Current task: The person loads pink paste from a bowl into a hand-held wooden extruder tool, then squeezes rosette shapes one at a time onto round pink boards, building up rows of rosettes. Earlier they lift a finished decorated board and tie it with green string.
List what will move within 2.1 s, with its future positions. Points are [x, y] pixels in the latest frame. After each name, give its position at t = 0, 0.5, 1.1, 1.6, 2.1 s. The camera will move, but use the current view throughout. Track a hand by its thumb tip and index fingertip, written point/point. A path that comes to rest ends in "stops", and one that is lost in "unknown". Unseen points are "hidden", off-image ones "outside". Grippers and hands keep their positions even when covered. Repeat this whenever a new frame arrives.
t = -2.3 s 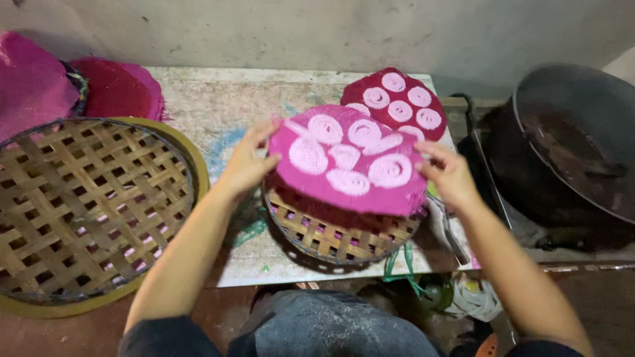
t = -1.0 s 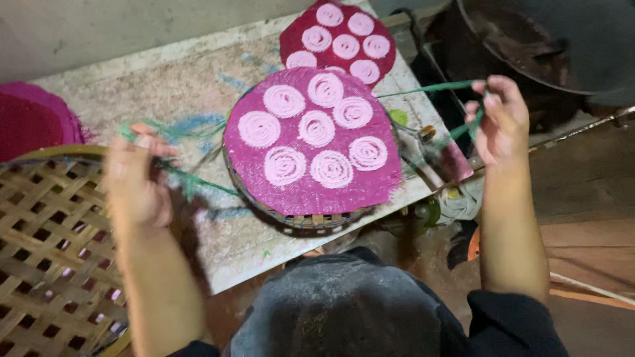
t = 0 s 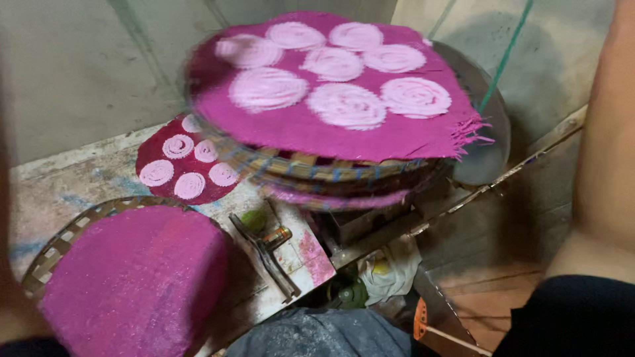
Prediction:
magenta cloth with pink rosettes: [298, 154] [359, 113] [353, 114] stops
stacked bamboo trays with green string: [300, 186] [359, 150] [370, 133] stops
round tray with plain pink cloth: [129, 283] [129, 283] [129, 283] [88, 270] outside

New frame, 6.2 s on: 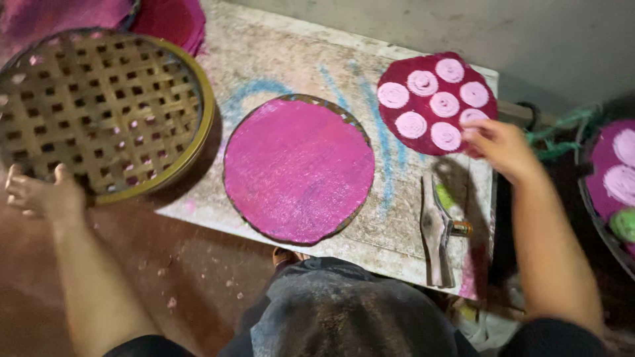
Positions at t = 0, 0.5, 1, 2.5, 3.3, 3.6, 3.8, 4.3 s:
dark red cloth with pink rosettes: [439, 103] [443, 102] [443, 104] [421, 111] outside outside outside outside
round woven bamboo tray: hidden [98, 112] [81, 60] [387, 158] outside outside outside outside
right hand: [459, 132]/[455, 124] [387, 126]/[390, 121] [392, 121]/[392, 118] [510, 178]/[538, 158] outside outside outside outside

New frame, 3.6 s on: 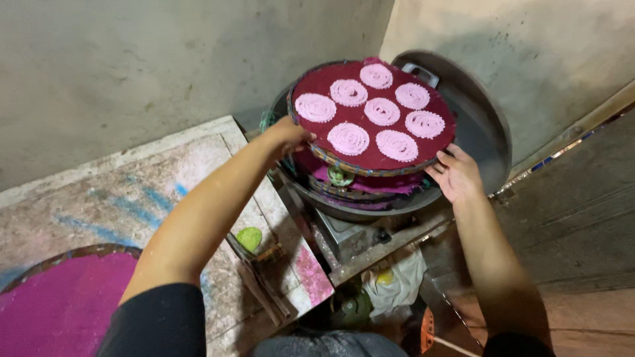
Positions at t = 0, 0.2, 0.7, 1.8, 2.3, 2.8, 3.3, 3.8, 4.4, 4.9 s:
dark red cloth with pink rosettes: [375, 112] [371, 117] [358, 137] [355, 146] [355, 146] [355, 146] hidden hidden hidden hidden
round woven bamboo tray: [367, 154] [368, 156] [353, 177] [358, 194] [358, 194] hidden hidden hidden hidden hidden
metal pot lid: [471, 114] [471, 114] [471, 114] [469, 118] [468, 114] [416, 93] [370, 128] [356, 146] [350, 146] [350, 142]
left hand: [333, 129]/[334, 120] [332, 143]/[330, 132] [301, 131]/[287, 117] [166, 174]/[149, 149] [169, 174]/[163, 152] [359, 201]/[361, 153] [324, 205]/[317, 172] [316, 203]/[307, 181] [313, 194]/[302, 174] [244, 239]/[230, 221]
right hand: [432, 139]/[429, 123] [421, 143]/[420, 131] [452, 146]/[438, 142] [446, 113]/[437, 99] [491, 96]/[479, 83] [463, 20]/[463, 16] [389, 61]/[384, 59] [360, 82]/[357, 81] [354, 74]/[351, 73] [360, 72]/[362, 68]

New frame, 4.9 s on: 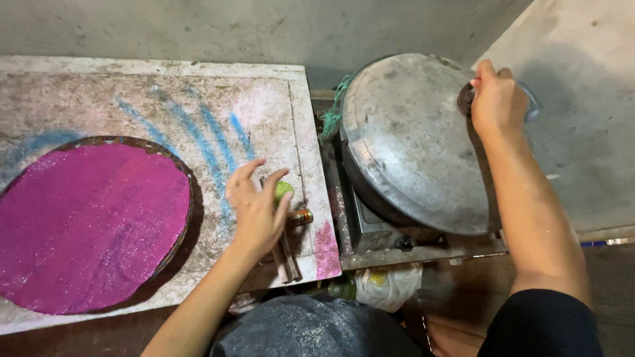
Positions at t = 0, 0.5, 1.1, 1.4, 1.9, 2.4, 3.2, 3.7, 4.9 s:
metal pot lid: [429, 141] [426, 142] [377, 142] hidden hidden hidden hidden hidden hidden
wooden extruder with copper barrel: [288, 223] [288, 223] [288, 223] [299, 224] [97, 221] outside outside outside outside
wooden plunger with white piston: [279, 243] [279, 243] [279, 243] [288, 226] [110, 230] outside outside outside outside
left hand: [291, 193]/[285, 171] [233, 227]/[226, 207] [174, 234]/[162, 212] [34, 262]/[7, 242] outside outside outside outside outside
right hand: [473, 71]/[478, 68] [476, 82]/[481, 81] [297, 218]/[301, 185] [289, 254]/[318, 217] [124, 273]/[145, 238] outside outside outside outside

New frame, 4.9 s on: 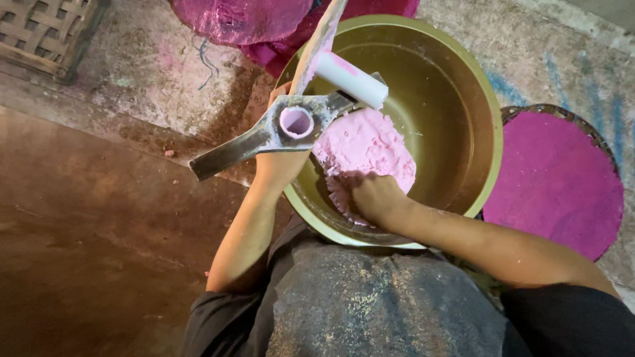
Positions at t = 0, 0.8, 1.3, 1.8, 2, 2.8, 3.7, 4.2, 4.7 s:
wooden extruder with copper barrel: [296, 123] [305, 114] [336, 128] [342, 149] [326, 124] [338, 104] [369, 125] [341, 108] [330, 105]
wooden plunger with white piston: [332, 64] [341, 62] [377, 79] [408, 134] [375, 95] [391, 43] [429, 77] [404, 77] [384, 76]
thin metal spatula: hidden hidden [435, 202] [495, 204] [450, 169] [422, 109] [432, 137] [464, 147] [441, 142]
lump of pink paste: [365, 159] [369, 156] [374, 164] stops
left hand: [322, 118]/[302, 85] [332, 111]/[309, 80] [352, 123]/[335, 79] [367, 168]/[374, 135] [349, 149]/[345, 115] [354, 105]/[341, 68] [370, 128]/[378, 88] [348, 123]/[348, 87] [344, 126]/[342, 80]
right hand: [357, 188]/[357, 179] [372, 179]/[373, 167] [468, 210]/[448, 201] [407, 197]/[398, 176] [476, 188]/[477, 172] [423, 150]/[423, 105] [437, 153]/[435, 146] [489, 161]/[471, 138] [466, 166]/[460, 143]

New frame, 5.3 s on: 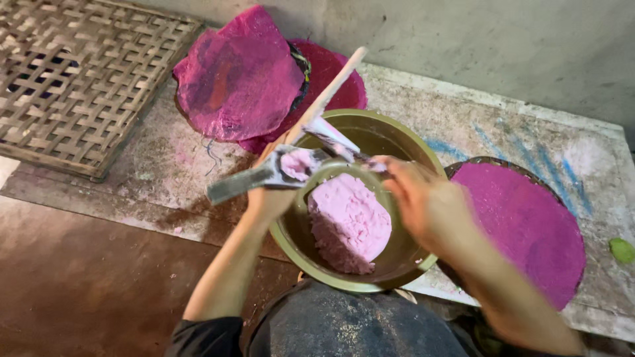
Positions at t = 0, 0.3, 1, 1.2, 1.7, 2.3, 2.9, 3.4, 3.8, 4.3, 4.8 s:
round tray with plain pink cloth: [516, 230] [516, 230] [516, 230] [516, 230] [516, 230] [516, 230] [516, 230] [516, 230] [472, 221] [470, 218] [508, 206]
wooden extruder with copper barrel: [293, 166] [295, 147] [291, 132] [286, 152] [289, 148] [351, 199] [479, 235] [539, 231] outside outside outside
wooden plunger with white piston: [317, 124] [315, 105] [322, 97] [343, 133] [321, 88] [392, 154] [526, 238] [595, 241] outside outside outside
thin metal spatula: [367, 162] [315, 212] [347, 176] [393, 118] [354, 144] [382, 227] stops
left hand: [314, 170]/[304, 149] [314, 153]/[298, 124] [300, 134]/[302, 124] [298, 179]/[306, 158] [315, 167]/[314, 149] [359, 222]/[366, 208] [494, 257]/[490, 225] [491, 250]/[488, 209] [424, 261]/[394, 242] [431, 260]/[425, 246] [467, 253]/[460, 239]
right hand: [378, 181]/[368, 157] [346, 234]/[336, 209] [367, 201]/[361, 179] [421, 144]/[411, 118] [363, 166]/[360, 143] [435, 184]/[413, 143] [523, 249]/[545, 231] outside/[574, 255] outside outside/[613, 292] outside/[634, 276]

